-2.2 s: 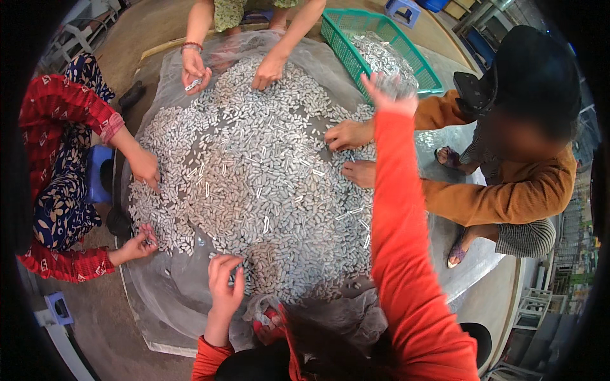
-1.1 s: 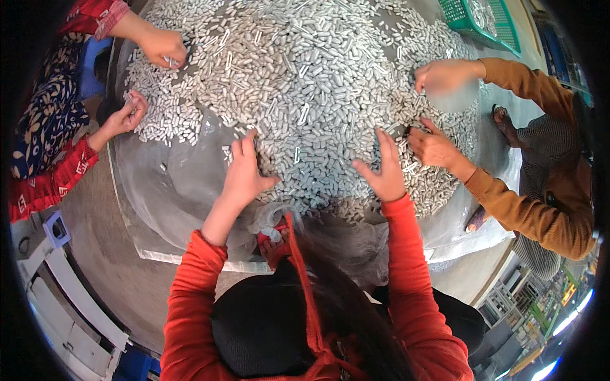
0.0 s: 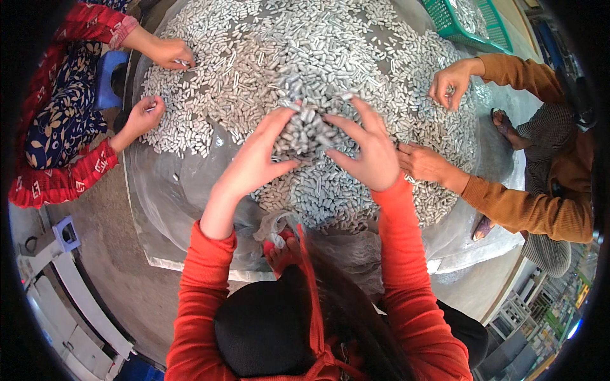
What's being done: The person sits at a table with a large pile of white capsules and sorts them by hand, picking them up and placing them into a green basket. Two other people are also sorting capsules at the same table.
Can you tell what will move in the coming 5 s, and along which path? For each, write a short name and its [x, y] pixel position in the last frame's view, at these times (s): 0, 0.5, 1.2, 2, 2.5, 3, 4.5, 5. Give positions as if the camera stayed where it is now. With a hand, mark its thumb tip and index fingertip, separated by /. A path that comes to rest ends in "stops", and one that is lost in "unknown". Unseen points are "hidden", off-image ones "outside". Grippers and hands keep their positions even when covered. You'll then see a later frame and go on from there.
small bunch of silvery pieces: hidden hidden hidden [264, 158] [252, 167] [262, 163] hidden [228, 170]
small bunch of silvery pieces: hidden hidden [361, 137] [334, 137] [320, 156] [305, 147] [300, 149] [315, 157]
left hand: [292, 159]/[291, 105] [274, 126]/[267, 118] [254, 154]/[251, 149] [278, 159]/[272, 155] [254, 161]/[259, 159] [274, 165]/[269, 158] [227, 142]/[233, 149] [239, 164]/[238, 161]
right hand: [341, 146]/[340, 114] [344, 122]/[342, 111] [344, 138]/[346, 132] [322, 141]/[325, 135] [309, 156]/[316, 152] [308, 145]/[299, 134] [299, 131]/[294, 130] [303, 156]/[301, 151]

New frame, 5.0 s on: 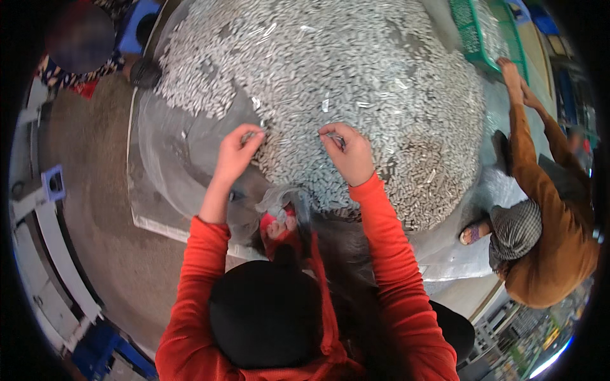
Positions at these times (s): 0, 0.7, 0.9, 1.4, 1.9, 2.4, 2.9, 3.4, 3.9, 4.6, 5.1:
small bunch of silvery pieces: [249, 137] [256, 132] [265, 129] [285, 123] [270, 135] [266, 136] [262, 137] [257, 138] [277, 128] [249, 118] [252, 135]
small bunch of silvery pieces: [336, 140] [312, 148] [346, 128] [351, 124] [355, 120] hidden hidden hidden hidden [299, 117] [291, 128]
left hand: [261, 133]/[260, 131] [257, 115]/[266, 115] [282, 100]/[278, 100] [298, 122]/[293, 123] [278, 128]/[284, 130] [308, 138]/[302, 134] [305, 137]/[295, 132] [264, 129]/[264, 130] [287, 131]/[280, 128] [267, 115]/[264, 117] [255, 123]/[254, 123]
right hand: [326, 136]/[325, 132] [309, 148]/[307, 146] [339, 136]/[341, 126] [324, 111]/[336, 111] [343, 119]/[346, 114] [325, 137]/[335, 131] [327, 118]/[329, 110] [306, 121]/[312, 117] [304, 120]/[308, 118] [299, 117]/[300, 115] [292, 128]/[293, 121]

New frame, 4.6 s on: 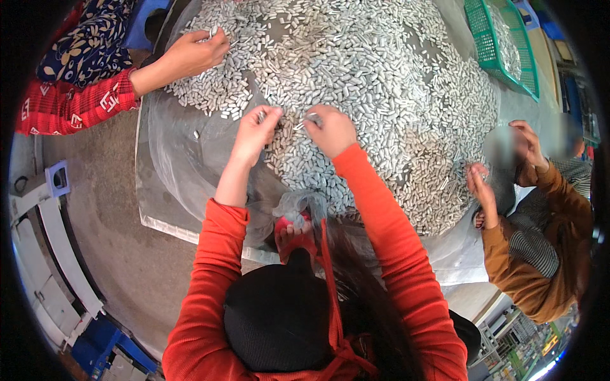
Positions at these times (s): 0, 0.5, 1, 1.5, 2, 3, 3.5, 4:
small bunch of silvery pieces: [261, 117] [263, 136] [279, 139] [248, 136] hidden hidden hidden hidden
small bunch of silvery pieces: [314, 119] [305, 130] [296, 141] [287, 152] hidden hidden hidden hidden
left hand: [280, 116]/[276, 117] [267, 123]/[266, 123] [284, 140]/[283, 134] [258, 135]/[259, 134] [334, 172]/[341, 159] [309, 231]/[310, 226] [322, 199]/[336, 193] [306, 156]/[311, 148]
right hand: [314, 120]/[315, 117] [305, 130]/[306, 123] [321, 130]/[324, 131] [286, 149]/[285, 151] [326, 137]/[308, 134] [363, 219]/[354, 204] [327, 261]/[319, 248] [355, 204]/[355, 196]

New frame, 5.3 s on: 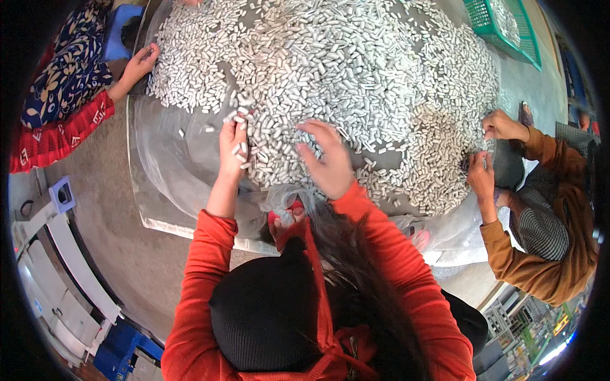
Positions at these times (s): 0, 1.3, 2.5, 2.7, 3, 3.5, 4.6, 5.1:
small bunch of silvery pieces: hidden [214, 154] [260, 144] [267, 142] [254, 125] hidden hidden [248, 150]
left hand: [244, 119]/[248, 112] [216, 151]/[223, 149] [255, 142]/[270, 134] [260, 137]/[271, 146] [262, 122]/[268, 127] [281, 122]/[281, 110] [282, 153]/[272, 147] [255, 138]/[260, 135]
right hand: [302, 148]/[306, 129] [292, 128]/[301, 123] [271, 156]/[274, 152] [285, 162]/[285, 151] [375, 144]/[413, 121] [323, 138]/[354, 124] [313, 146]/[315, 139] [315, 170]/[317, 160]

